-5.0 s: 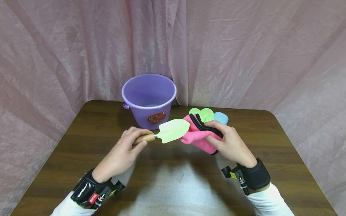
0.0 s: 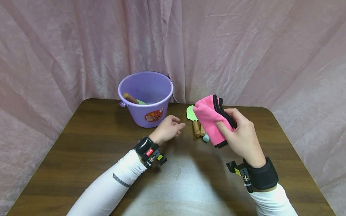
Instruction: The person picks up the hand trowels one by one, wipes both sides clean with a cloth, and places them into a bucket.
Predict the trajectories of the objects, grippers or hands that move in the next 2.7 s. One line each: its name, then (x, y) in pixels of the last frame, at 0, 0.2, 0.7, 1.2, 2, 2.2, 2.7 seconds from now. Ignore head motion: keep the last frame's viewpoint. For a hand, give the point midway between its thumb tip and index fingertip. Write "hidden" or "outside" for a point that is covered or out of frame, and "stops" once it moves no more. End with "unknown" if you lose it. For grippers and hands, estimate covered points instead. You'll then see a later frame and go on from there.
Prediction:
pink cloth with black trim: (212, 119) (212, 119) (212, 119) (210, 120) (209, 120) (209, 120) (203, 122)
wide green trowel with wooden handle: (195, 121) (195, 121) (195, 121) (194, 121) (190, 117) (186, 118) (175, 121)
left hand: (181, 123) (185, 125) (193, 125) (195, 126) (189, 127) (184, 128) (170, 131)
right hand: (217, 117) (217, 117) (217, 117) (216, 118) (215, 119) (214, 119) (210, 121)

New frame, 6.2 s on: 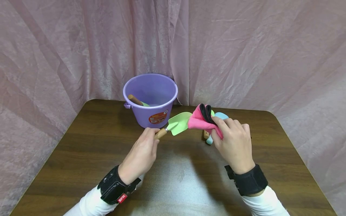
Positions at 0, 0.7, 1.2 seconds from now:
pink cloth with black trim: (202, 120) (189, 126) (184, 130)
wide green trowel with wooden handle: (171, 127) (174, 131) (169, 135)
right hand: (210, 123) (201, 127) (196, 130)

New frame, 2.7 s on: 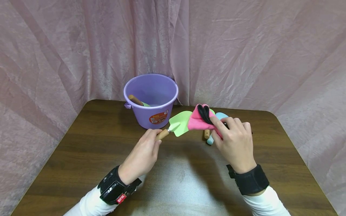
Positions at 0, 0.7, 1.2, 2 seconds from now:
pink cloth with black trim: (201, 119) (189, 126) (183, 131) (188, 128)
right hand: (212, 122) (202, 128) (195, 131) (198, 128)

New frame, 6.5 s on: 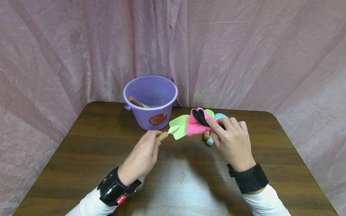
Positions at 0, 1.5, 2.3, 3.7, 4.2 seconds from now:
pink cloth with black trim: (199, 122) (189, 131) (183, 140) (202, 126) (203, 123)
right hand: (210, 123) (199, 132) (189, 140) (207, 127) (210, 125)

